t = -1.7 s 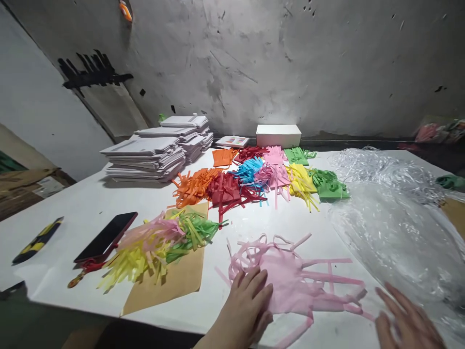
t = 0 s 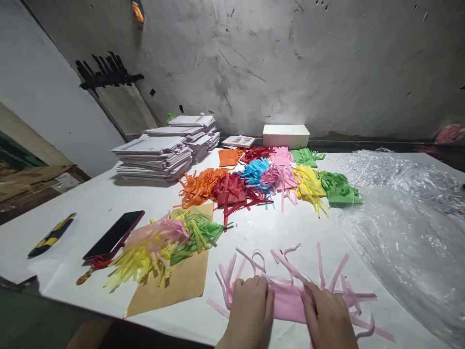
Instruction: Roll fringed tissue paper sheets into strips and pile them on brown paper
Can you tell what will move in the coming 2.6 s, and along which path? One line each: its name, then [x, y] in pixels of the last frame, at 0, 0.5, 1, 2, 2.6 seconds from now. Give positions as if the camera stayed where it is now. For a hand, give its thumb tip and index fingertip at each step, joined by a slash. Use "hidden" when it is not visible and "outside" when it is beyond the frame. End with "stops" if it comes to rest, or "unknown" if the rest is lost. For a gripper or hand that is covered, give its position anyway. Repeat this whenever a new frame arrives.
pink fringed tissue sheet: [288, 302] [283, 299] [290, 316] [284, 325] [287, 326]
left hand: [266, 287]/[269, 298] [266, 290]/[273, 286] [273, 328]/[278, 332] [268, 324]/[277, 329] [263, 321]/[268, 325]
right hand: [305, 294]/[303, 285] [305, 317]/[290, 317] [315, 332]/[303, 324] [296, 328]/[290, 334] [310, 315]/[309, 322]

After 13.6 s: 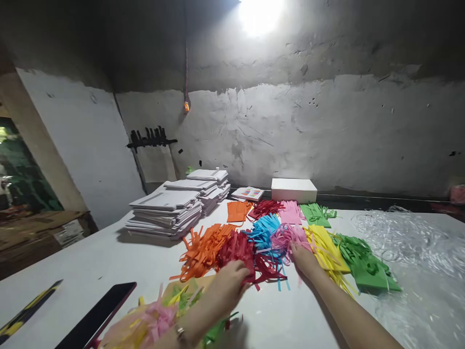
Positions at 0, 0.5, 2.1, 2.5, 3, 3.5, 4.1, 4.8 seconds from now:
stack of pink fringed tissue: [290, 238] [303, 244] [309, 251] stops
left hand: [245, 281]/[249, 279] [277, 255]/[275, 249] [264, 267]/[263, 269] stops
right hand: [291, 255]/[290, 244] [312, 262]/[312, 251] unknown

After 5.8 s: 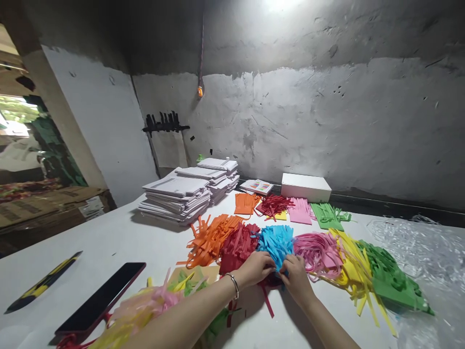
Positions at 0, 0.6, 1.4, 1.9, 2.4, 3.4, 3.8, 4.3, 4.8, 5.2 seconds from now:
blue fringed tissue sheet: [276, 245] [283, 252] [288, 251] [347, 317] outside outside outside outside outside outside
left hand: [276, 269]/[275, 271] [272, 252]/[268, 253] [275, 249]/[272, 250] [281, 246]/[279, 243] outside outside outside outside outside outside
right hand: [284, 270]/[281, 274] [297, 269]/[294, 269] [298, 266]/[294, 269] outside outside outside outside outside outside outside

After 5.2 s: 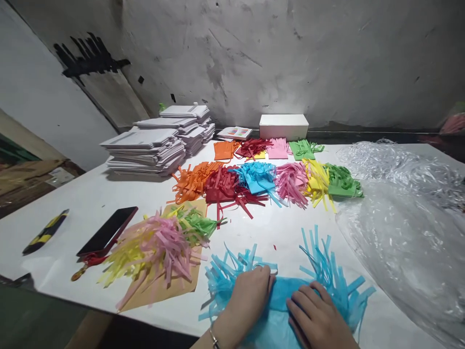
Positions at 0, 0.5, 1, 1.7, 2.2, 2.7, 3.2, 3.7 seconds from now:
blue fringed tissue sheet: [283, 300] [286, 308] [286, 304] [284, 310] [290, 311] [284, 310] [292, 316] [293, 317]
left hand: [269, 276]/[268, 282] [276, 311]/[277, 316] [264, 289]/[265, 294] [273, 307]/[272, 314] [266, 298]/[271, 304] [280, 306]/[277, 312] [275, 304]/[275, 313] [285, 312]/[276, 317]
right hand: [298, 314]/[287, 306] [307, 320]/[292, 311] [309, 291]/[307, 292] [305, 318]/[289, 311] [314, 309]/[317, 320] [293, 312]/[285, 314] [320, 333]/[308, 324] [315, 318]/[299, 321]

